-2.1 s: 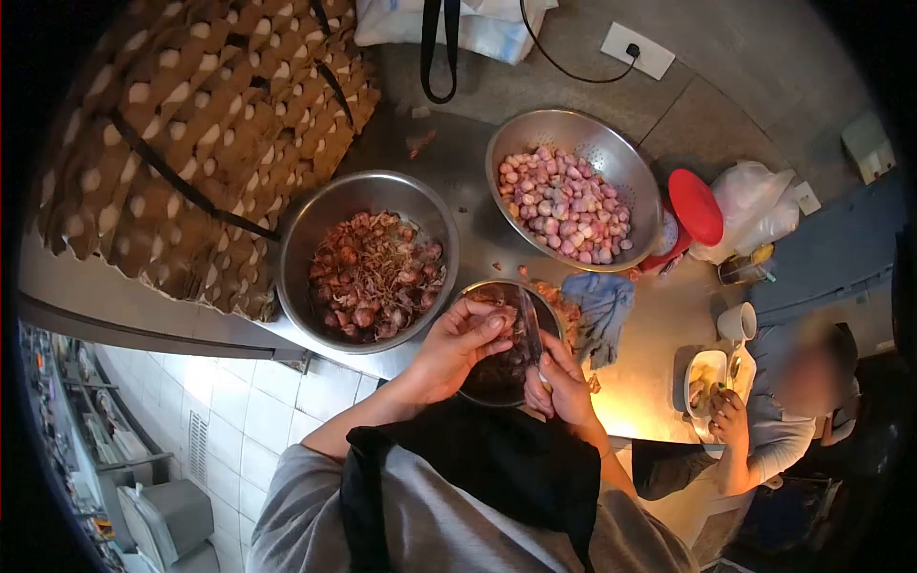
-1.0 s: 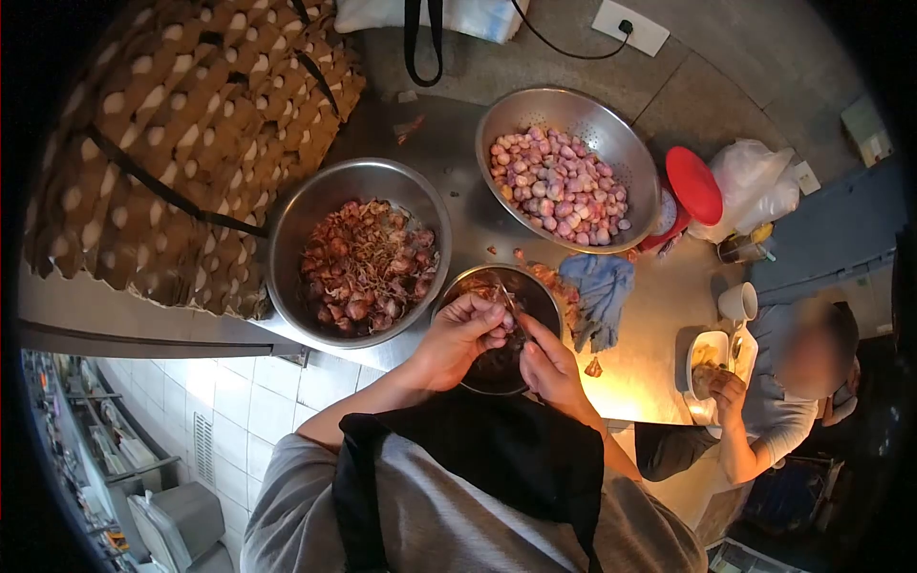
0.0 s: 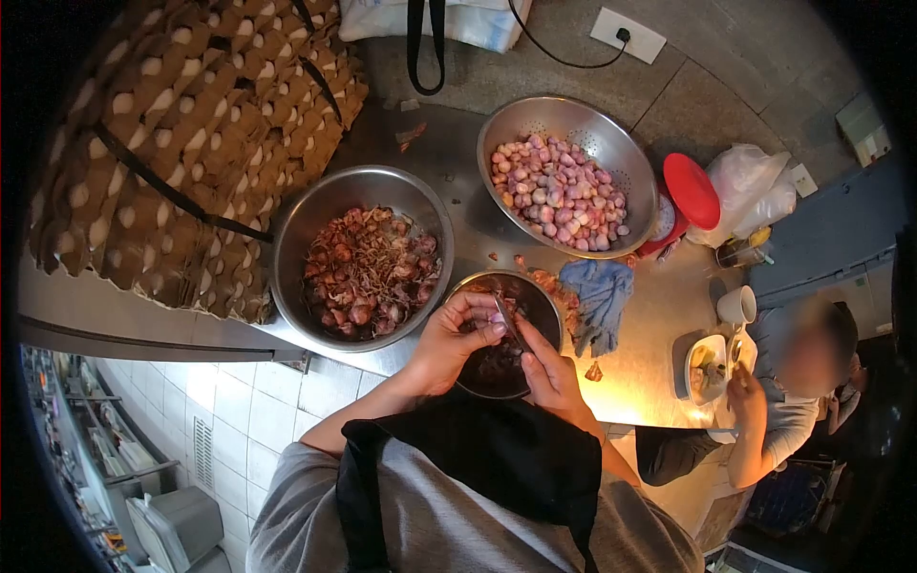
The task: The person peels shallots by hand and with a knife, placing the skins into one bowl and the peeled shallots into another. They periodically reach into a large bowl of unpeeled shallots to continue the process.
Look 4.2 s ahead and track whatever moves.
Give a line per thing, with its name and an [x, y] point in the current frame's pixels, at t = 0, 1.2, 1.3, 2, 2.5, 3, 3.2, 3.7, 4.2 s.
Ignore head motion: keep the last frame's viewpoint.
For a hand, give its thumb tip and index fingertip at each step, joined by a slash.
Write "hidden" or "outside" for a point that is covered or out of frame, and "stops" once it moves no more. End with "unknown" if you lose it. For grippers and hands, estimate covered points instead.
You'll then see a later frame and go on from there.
small paring knife: [513, 327] [518, 322] [518, 328] [530, 323] [520, 322] [523, 323] [540, 320] [525, 324] [517, 327]
shallot: [497, 321] [503, 318] [498, 314] [508, 326] [513, 331] [514, 330] [511, 328] [510, 321] [504, 322]
right hand: [526, 358]/[522, 324] [531, 359]/[524, 327] [532, 363]/[528, 328] [540, 355]/[541, 315] [535, 362]/[532, 320] [537, 358]/[528, 322] [545, 353]/[538, 317] [537, 359]/[526, 322] [532, 362]/[529, 319]

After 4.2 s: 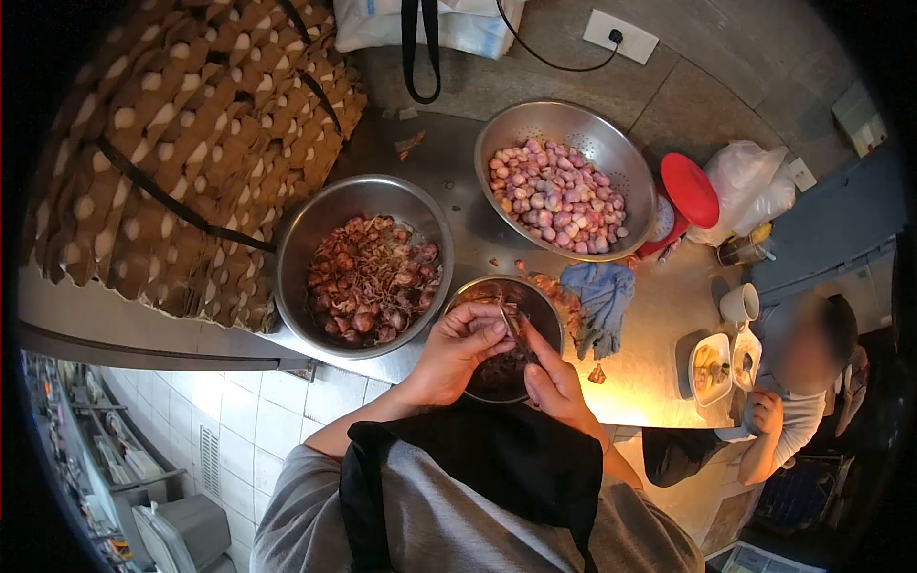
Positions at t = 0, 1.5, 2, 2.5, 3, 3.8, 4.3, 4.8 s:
small paring knife: [516, 331] [537, 316] [533, 316] [533, 315] [532, 316] [519, 336] [548, 322] [528, 332]
shallot: hidden hidden hidden hidden [419, 253] [506, 322] [514, 313] [516, 313]
left hand: [494, 325]/[497, 310] [516, 166]/[520, 146] [371, 238]/[360, 222] [386, 246]/[392, 231] [409, 239]/[419, 227] [506, 331]/[499, 317] [503, 321]/[509, 302] [501, 319]/[507, 301]
right hand: [532, 365]/[528, 323] [547, 343]/[533, 320] [545, 340]/[529, 320] [543, 340]/[530, 321] [545, 342]/[531, 318] [526, 367]/[527, 327] [557, 341]/[555, 308] [533, 367]/[526, 331]

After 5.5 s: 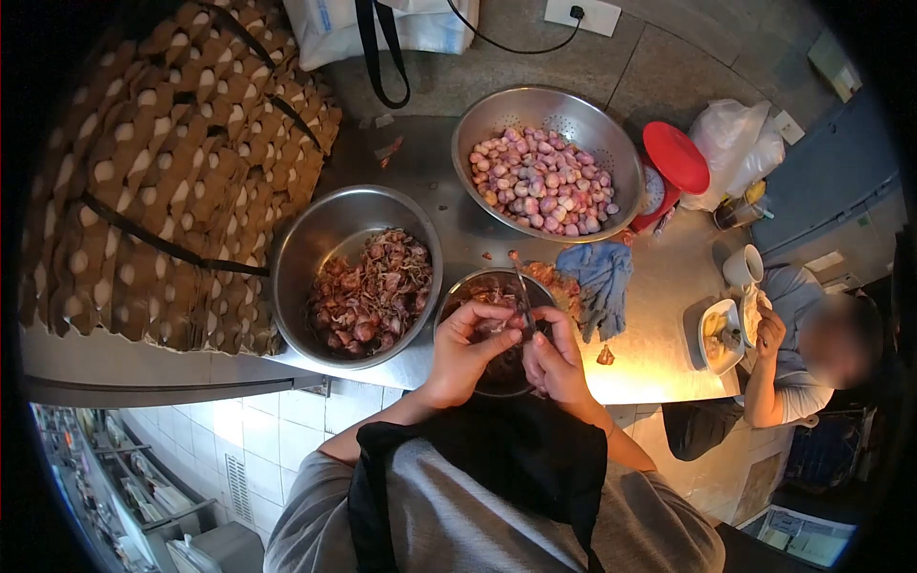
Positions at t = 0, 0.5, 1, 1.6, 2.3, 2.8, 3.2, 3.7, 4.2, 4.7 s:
small paring knife: [524, 304] [542, 306] [542, 299] [521, 319] [517, 315] [518, 318] [515, 319] [521, 309] [528, 307] [519, 311]
shallot: [516, 324] [509, 320] [513, 325] [506, 318] [506, 317] [505, 314] [503, 313] [501, 313] [504, 313] [500, 306]
left hand: [516, 332]/[510, 319] [505, 338]/[507, 304] [508, 330]/[506, 300] [500, 317]/[492, 303] [504, 327]/[477, 292] [500, 321]/[480, 294] [504, 323]/[477, 296] [501, 323]/[474, 298] [485, 310]/[481, 292] [493, 311]/[498, 296]
right hand: [539, 335]/[532, 318] [547, 332]/[546, 311] [555, 324]/[545, 307] [535, 352]/[526, 311] [534, 348]/[525, 318] [535, 351]/[523, 318] [528, 353]/[523, 321] [535, 343]/[528, 319] stops

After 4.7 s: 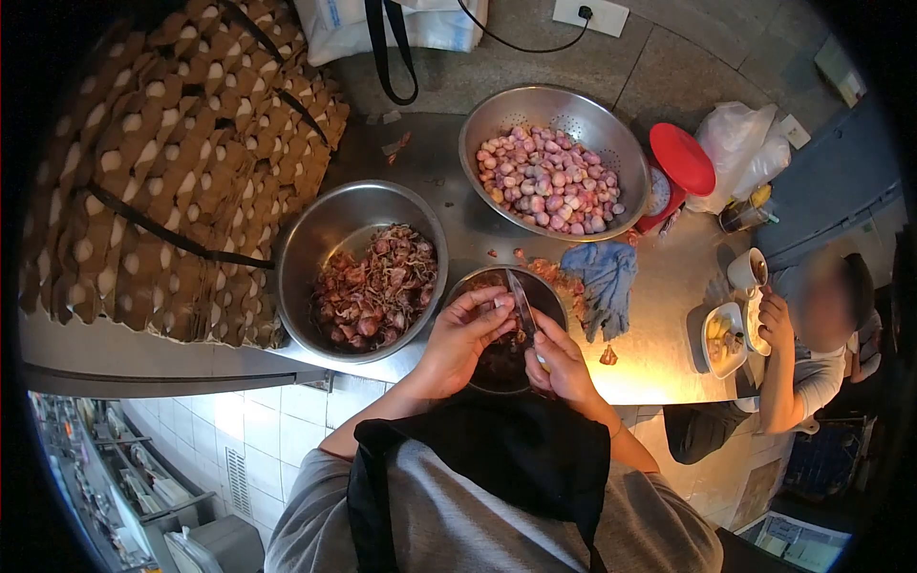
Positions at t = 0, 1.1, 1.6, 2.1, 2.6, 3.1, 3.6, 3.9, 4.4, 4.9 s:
small paring knife: [523, 308] [514, 317] [535, 304] [545, 299] [522, 320] [521, 317] [525, 316] [535, 303] [541, 304] [519, 309]
left hand: [497, 307]/[502, 292] [503, 320]/[505, 306] [513, 323]/[517, 300] [510, 322]/[514, 300] [504, 317]/[498, 306] [509, 322]/[501, 307] [508, 322]/[503, 309] [506, 322]/[508, 309] [498, 313]/[502, 294] [499, 316]/[500, 303]
right hand: [539, 335]/[523, 308] [534, 351]/[526, 312] [549, 330]/[535, 304] [554, 330]/[542, 299] [536, 356]/[523, 321] [534, 350]/[524, 314] [543, 346]/[526, 316] [550, 333]/[534, 309] [550, 326]/[546, 292] [536, 344]/[528, 311]

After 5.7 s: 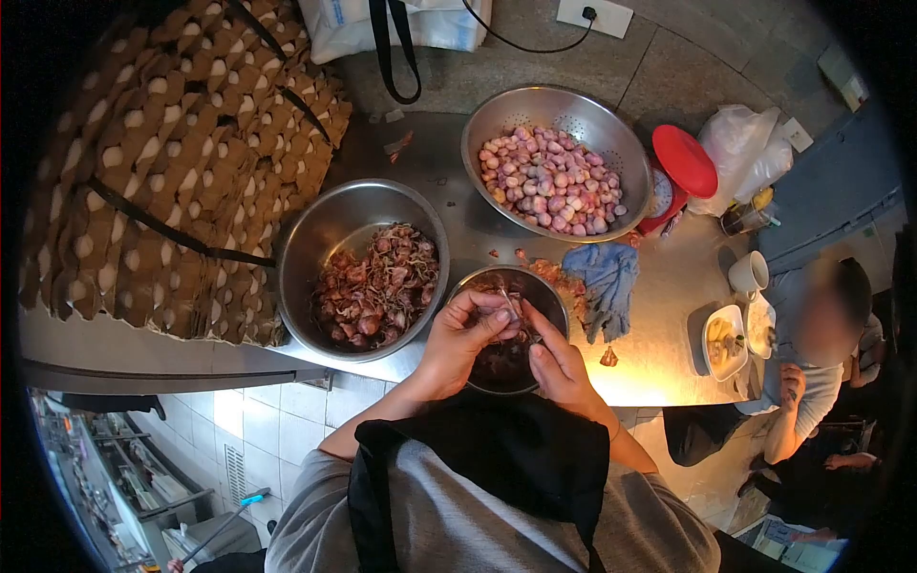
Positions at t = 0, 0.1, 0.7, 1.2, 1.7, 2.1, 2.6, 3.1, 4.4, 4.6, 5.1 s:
small paring knife: [517, 315] [526, 305] [514, 316] [523, 306] [519, 315] [520, 310] [516, 312] [538, 305] [510, 313] [512, 319] [519, 300]
shallot: [506, 312] [511, 311] [504, 313] [510, 314] [509, 309] [508, 310] [505, 311] [541, 187] hidden hidden hidden
shallot: hidden hidden hidden hidden hidden hidden hidden hidden [497, 293] [503, 303] [514, 314]
left hand: [499, 313]/[500, 302] [500, 314]/[503, 303] [500, 317]/[501, 306] [501, 316]/[506, 303] [493, 305]/[506, 296] [501, 315]/[507, 298] [501, 315]/[504, 300] [547, 228]/[541, 185] [493, 302]/[494, 281] [499, 312]/[494, 295] [507, 321]/[513, 304]
right hand: [537, 347]/[528, 310] [541, 343]/[531, 307] [534, 351]/[527, 316] [541, 343]/[526, 314] [533, 346]/[522, 314] [535, 347]/[524, 316] [530, 345]/[520, 313] [541, 328]/[536, 296] [523, 347]/[516, 313] [525, 353]/[522, 313] [534, 335]/[528, 315]

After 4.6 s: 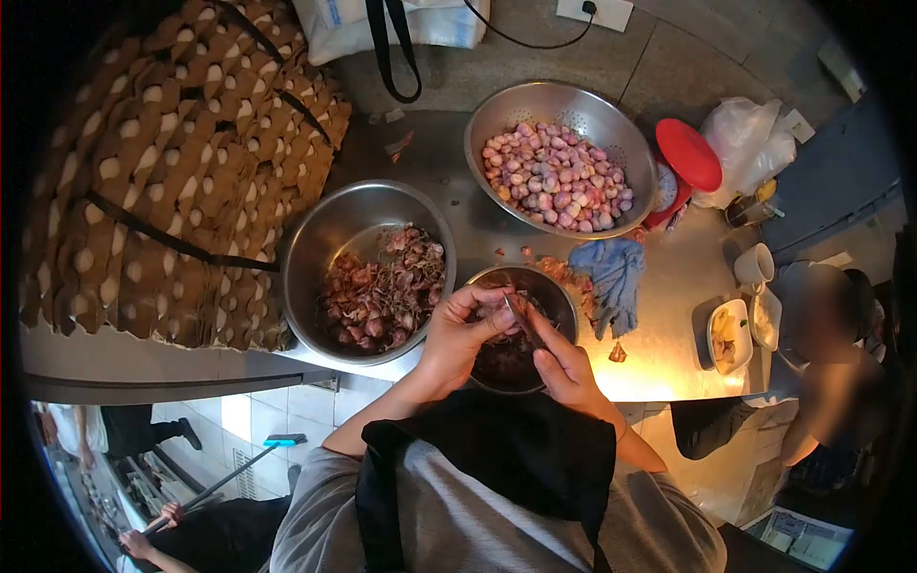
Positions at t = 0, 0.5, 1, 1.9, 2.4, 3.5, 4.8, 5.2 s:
small paring knife: [521, 319] [528, 300] [554, 293] [525, 310] [520, 312] [541, 293] [519, 312] [540, 295]
left hand: [508, 313]/[503, 295] [517, 321]/[522, 304] [515, 316]/[523, 298] [512, 315]/[501, 286] [514, 315]/[501, 286] [503, 306]/[513, 285] [506, 311]/[503, 299] [510, 314]/[516, 299]
right hand: [535, 353]/[531, 313] [544, 335]/[538, 315] [561, 319]/[556, 303] [540, 340]/[533, 307] [537, 341]/[531, 308] [551, 321]/[541, 296] [538, 344]/[529, 310] [553, 325]/[543, 296]

